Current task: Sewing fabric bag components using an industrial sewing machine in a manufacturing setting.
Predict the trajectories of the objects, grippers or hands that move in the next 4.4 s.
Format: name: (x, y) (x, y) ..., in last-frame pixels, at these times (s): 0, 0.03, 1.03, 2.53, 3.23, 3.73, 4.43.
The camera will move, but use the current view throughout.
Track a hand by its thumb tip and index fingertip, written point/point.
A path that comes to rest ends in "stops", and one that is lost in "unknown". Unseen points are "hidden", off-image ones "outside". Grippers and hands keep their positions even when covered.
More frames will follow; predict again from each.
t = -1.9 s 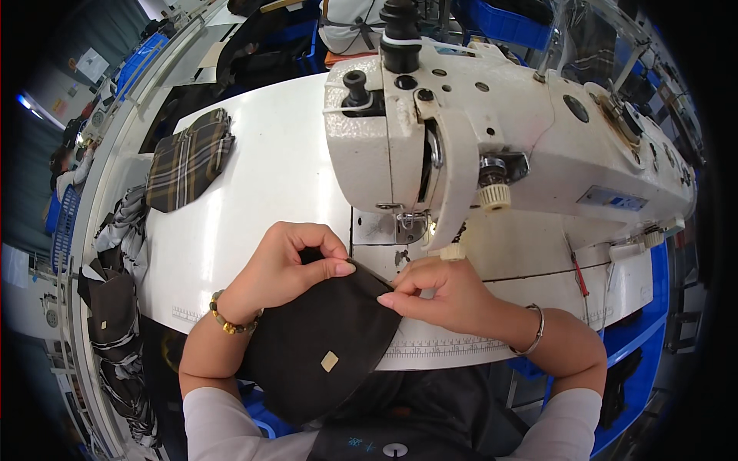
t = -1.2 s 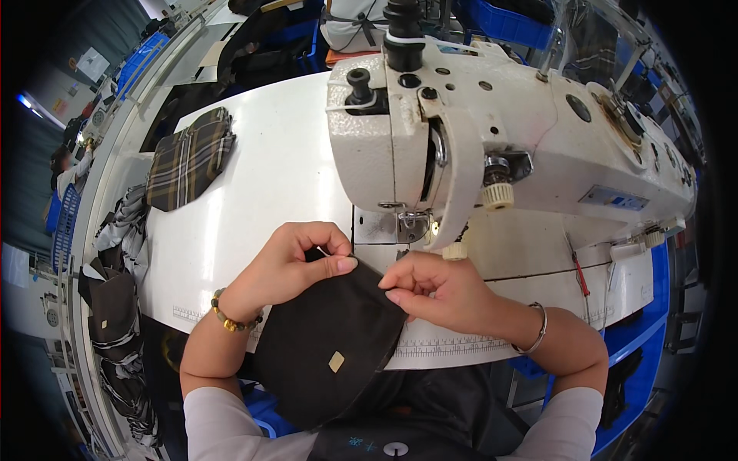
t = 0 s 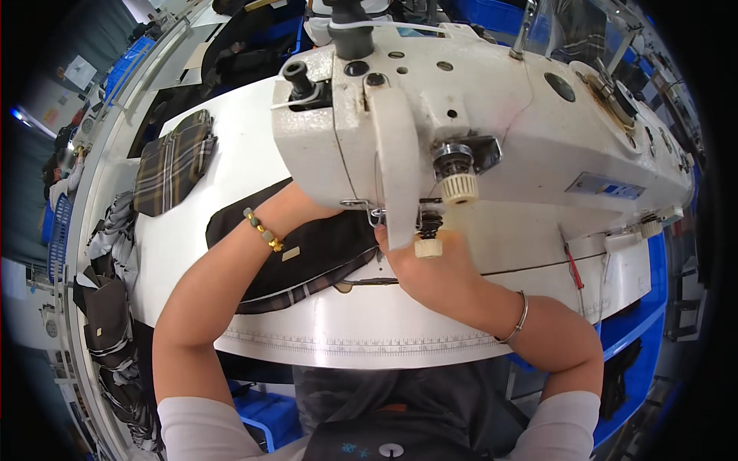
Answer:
dark fabric bag panel with plaid backing and small sticker: (294, 251) (295, 251) (275, 213) (276, 228) stops
left hand: (375, 195)/(386, 164) (376, 194)/(387, 162) (333, 248)/(352, 231) (356, 252)/(371, 238) (359, 258)/(366, 236) (355, 252)/(368, 226) (345, 253)/(362, 226)
right hand: (405, 258)/(383, 229) (406, 258)/(385, 229) (397, 278)/(369, 249) (398, 291)/(379, 261) (396, 287)/(380, 260) (399, 274)/(382, 245) (394, 280)/(374, 245)

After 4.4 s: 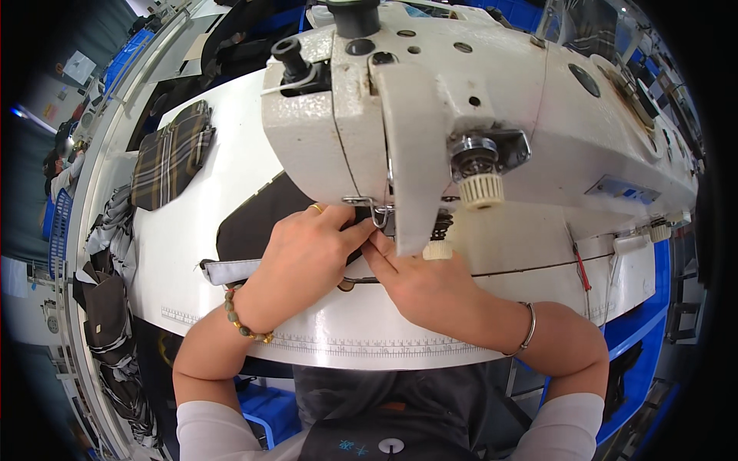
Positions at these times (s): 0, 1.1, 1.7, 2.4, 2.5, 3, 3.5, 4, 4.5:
dark fabric bag panel with plaid backing and small sticker: (280, 221) (312, 247) (318, 260) (320, 260) (320, 261) (322, 262) (315, 224) stops
left hand: (347, 249)/(365, 221) (335, 291)/(362, 250) (346, 300)/(371, 261) (351, 317)/(377, 272) (354, 321)/(379, 274) (353, 324)/(378, 277) (365, 267)/(378, 242) (357, 307)/(374, 282) (360, 305)/(384, 281)
right hand: (397, 277)/(377, 241) (373, 312)/(372, 281) (385, 325)/(383, 303) (389, 323)/(390, 306) (390, 334)/(393, 311) (390, 337)/(394, 316) (394, 301)/(390, 279) (395, 318)/(388, 297) (392, 328)/(389, 312)

